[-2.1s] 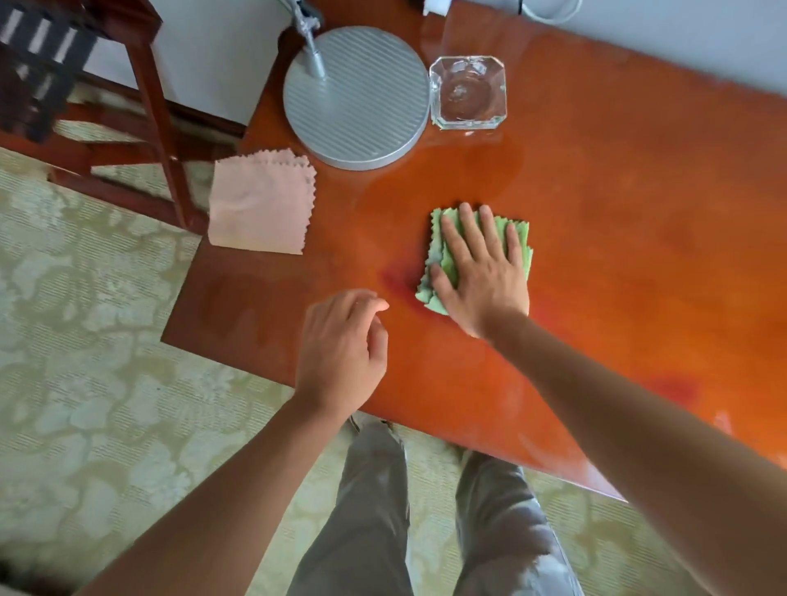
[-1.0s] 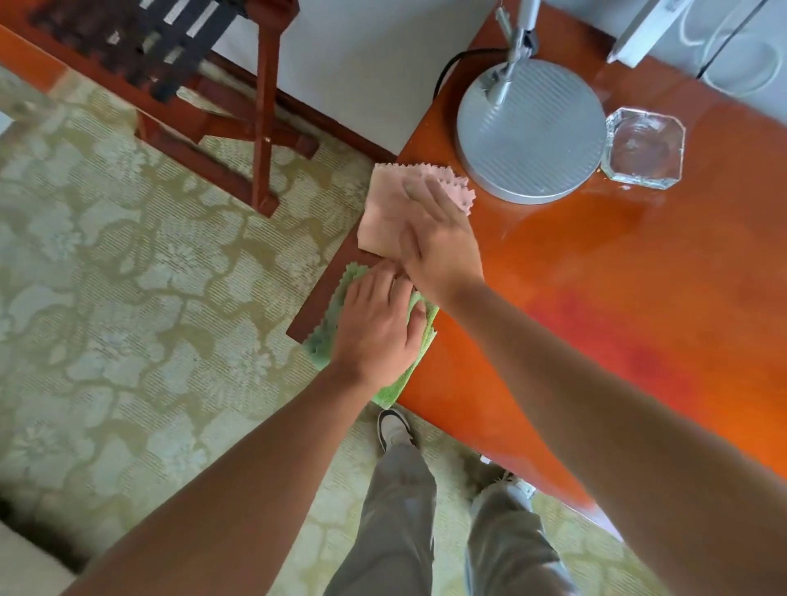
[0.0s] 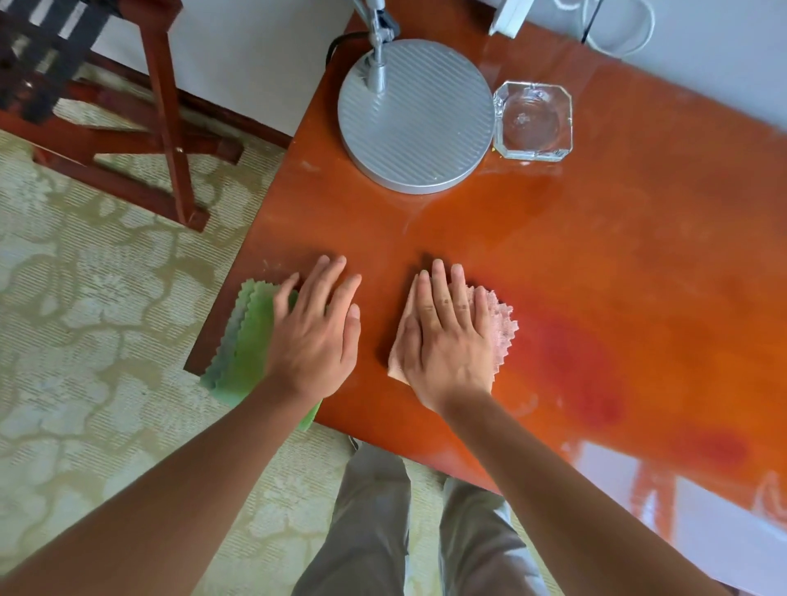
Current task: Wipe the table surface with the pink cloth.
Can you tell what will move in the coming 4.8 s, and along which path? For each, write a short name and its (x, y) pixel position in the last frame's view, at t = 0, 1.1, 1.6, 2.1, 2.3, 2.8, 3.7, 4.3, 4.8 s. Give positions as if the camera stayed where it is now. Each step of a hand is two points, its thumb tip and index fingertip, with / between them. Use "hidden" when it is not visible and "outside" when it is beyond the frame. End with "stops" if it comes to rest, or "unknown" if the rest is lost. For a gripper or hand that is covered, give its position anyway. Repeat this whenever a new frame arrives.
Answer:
green cloth: (261, 353) (351, 377) stops
pink cloth: (451, 333) (470, 304) (480, 260) (492, 412) (514, 349) (553, 191) (561, 356) (635, 149) (672, 119)
left hand: (349, 303)/(349, 275) (441, 314)/(449, 273) (450, 271)/(454, 221) (470, 432)/(462, 379) (493, 367)/(485, 317) (536, 209)/(528, 162) (539, 368)/(538, 315) (620, 165)/(612, 120) (656, 134)/(654, 87)
right hand: (416, 315)/(428, 273) (451, 323)/(463, 274) (461, 283)/(474, 233) (476, 444)/(482, 387) (505, 377)/(510, 324) (537, 210)/(543, 168) (548, 378)/(556, 330) (627, 165)/(629, 128) (660, 133)/(670, 99)

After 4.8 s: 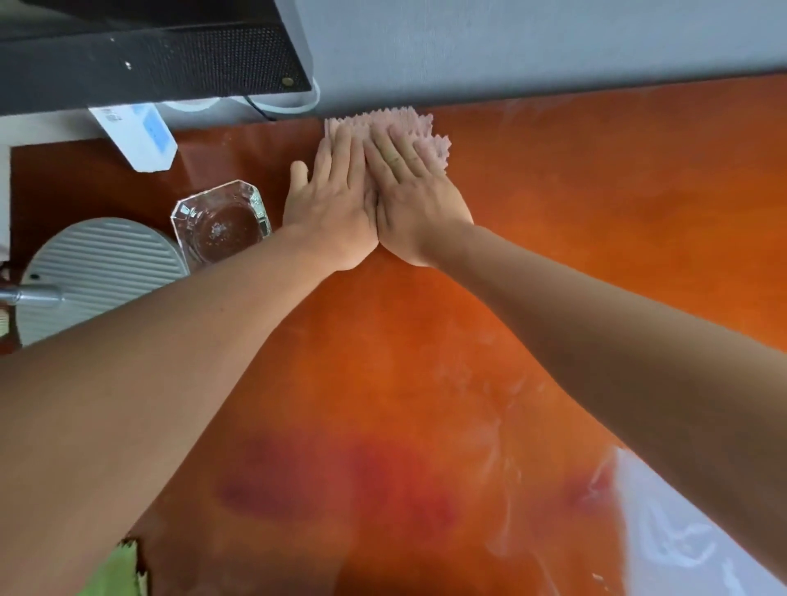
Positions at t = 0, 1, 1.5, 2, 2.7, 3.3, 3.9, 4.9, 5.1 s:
pink cloth: (385, 156) (440, 193) (419, 242) (392, 472) (397, 414) (415, 558) (549, 485) (524, 520) (523, 505)
left hand: (375, 181)/(351, 130) (428, 215)/(409, 164) (405, 263)/(387, 210) (378, 499)/(357, 438) (382, 443)/(360, 385) outside/(376, 526) (536, 518)/(510, 454) (509, 540)/(489, 486) (509, 524)/(488, 466)
right hand: (369, 187)/(370, 138) (429, 222)/(429, 169) (405, 275)/(408, 219) (378, 518)/(380, 449) (382, 456)/(382, 391) outside/(402, 534) (542, 528)/(531, 459) (514, 558)/(511, 488) (518, 547)/(510, 472)

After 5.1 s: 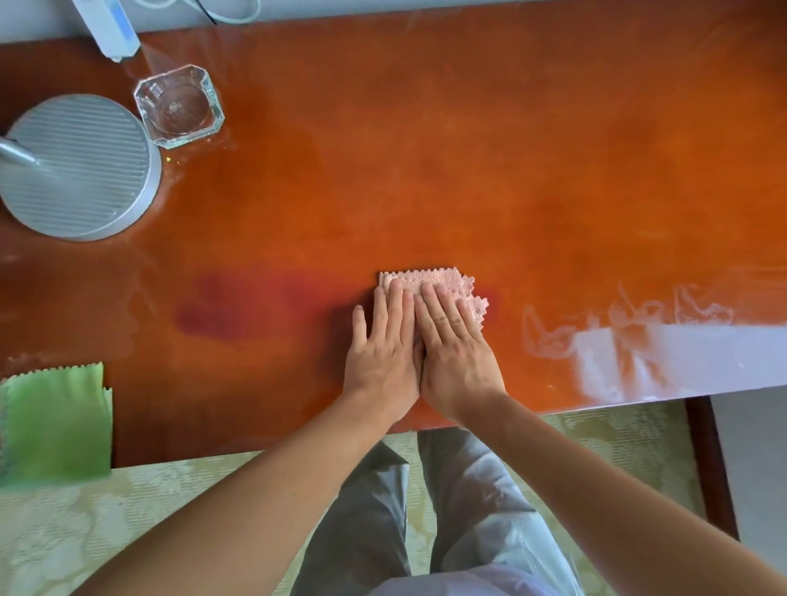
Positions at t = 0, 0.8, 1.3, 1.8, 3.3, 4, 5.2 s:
pink cloth: (428, 315) (420, 50) (484, 34) (482, 105) (474, 50) (442, 268) (476, 347)
left hand: (419, 335)/(399, 285) (419, 78)/(395, 32) (479, 57)/(459, 13) (477, 131)/(459, 84) (466, 67)/(448, 29) (432, 292)/(411, 245) (469, 374)/(445, 327)
right hand: (421, 340)/(419, 295) (413, 70)/(407, 34) (478, 49)/(474, 19) (474, 123)/(474, 87) (465, 67)/(465, 35) (432, 296)/(433, 249) (470, 379)/(465, 328)

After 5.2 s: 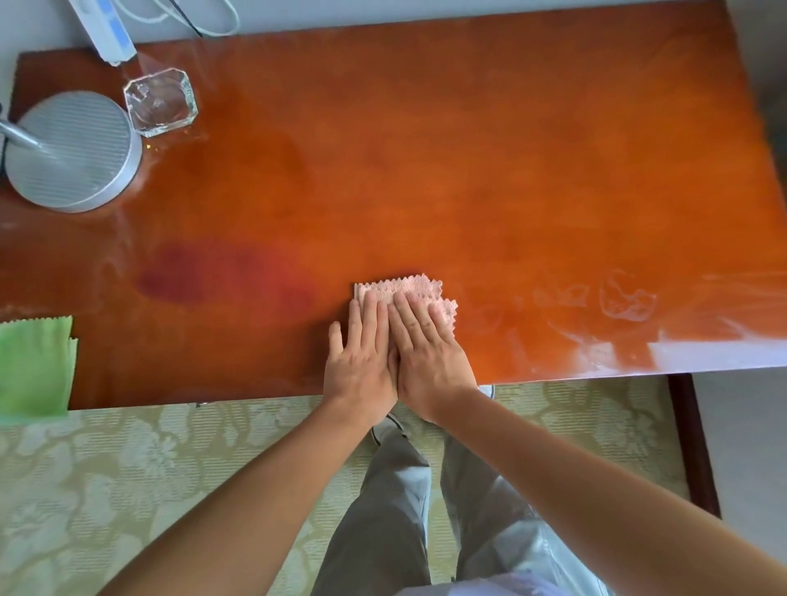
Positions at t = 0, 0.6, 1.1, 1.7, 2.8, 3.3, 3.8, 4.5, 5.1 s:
pink cloth: (402, 317) (514, 319) (523, 275) (527, 279) (475, 123) (463, 41) (525, 50) (561, 132) (562, 160)
left hand: (396, 343)/(375, 297) (506, 343)/(485, 296) (517, 299)/(495, 255) (519, 306)/(498, 263) (467, 145)/(450, 106) (458, 62)/(441, 27) (518, 68)/(503, 34) (552, 150)/(538, 113) (553, 182)/(536, 142)
right hand: (391, 345)/(393, 299) (508, 346)/(503, 305) (522, 301)/(509, 261) (524, 309)/(515, 265) (469, 142)/(466, 109) (455, 57)/(453, 31) (518, 64)/(516, 40) (555, 152)/(554, 120) (558, 181)/(550, 152)

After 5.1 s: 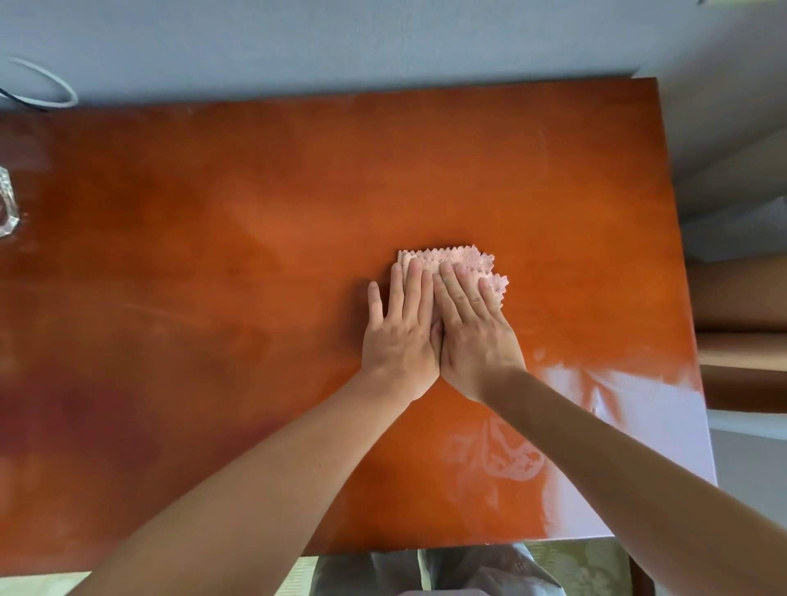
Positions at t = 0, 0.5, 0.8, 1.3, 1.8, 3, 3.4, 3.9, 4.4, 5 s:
pink cloth: (449, 289) (434, 166) (436, 117) (441, 161) (444, 298) (449, 460) (510, 458) (530, 367) (529, 342) (533, 393)
left hand: (439, 313)/(420, 266) (428, 191)/(409, 146) (429, 142)/(410, 98) (431, 183)/(417, 138) (436, 321)/(415, 274) (444, 483)/(419, 433) (504, 481)/(480, 433) (522, 390)/(499, 342) (520, 365)/(500, 318) (525, 421)/(504, 371)
right hand: (440, 319)/(439, 273) (423, 192)/(426, 151) (426, 140)/(429, 103) (428, 183)/(433, 146) (434, 326)/(436, 280) (442, 495)/(442, 439) (503, 492)/(501, 438) (527, 399)/(519, 349) (523, 371)/(519, 323) (525, 428)/(516, 375)

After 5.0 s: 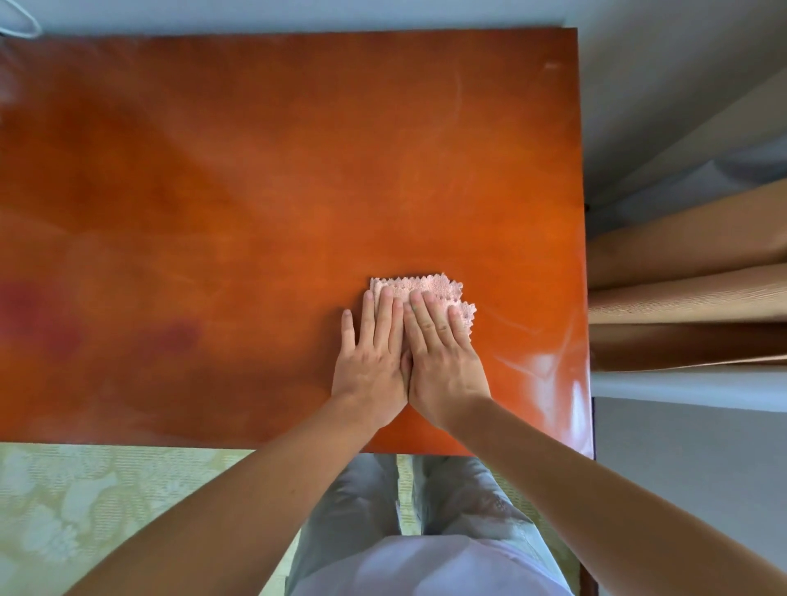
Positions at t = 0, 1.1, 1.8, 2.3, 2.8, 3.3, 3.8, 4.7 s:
pink cloth: (419, 317) (437, 85) (509, 63) (548, 64) (552, 74) (505, 186) (400, 186) (543, 219)
left hand: (410, 342)/(392, 293) (427, 105)/(415, 64) (501, 84)/(488, 43) (540, 84)/(531, 42) (539, 92)/(538, 49) (486, 208)/(484, 159) (391, 216)/(374, 164) (530, 235)/(526, 186)
right hand: (407, 347)/(409, 302) (427, 109)/(432, 73) (496, 84)/(503, 49) (539, 83)/(546, 49) (536, 94)/(551, 61) (486, 213)/(502, 173) (389, 215)/(395, 175) (531, 238)/(543, 201)

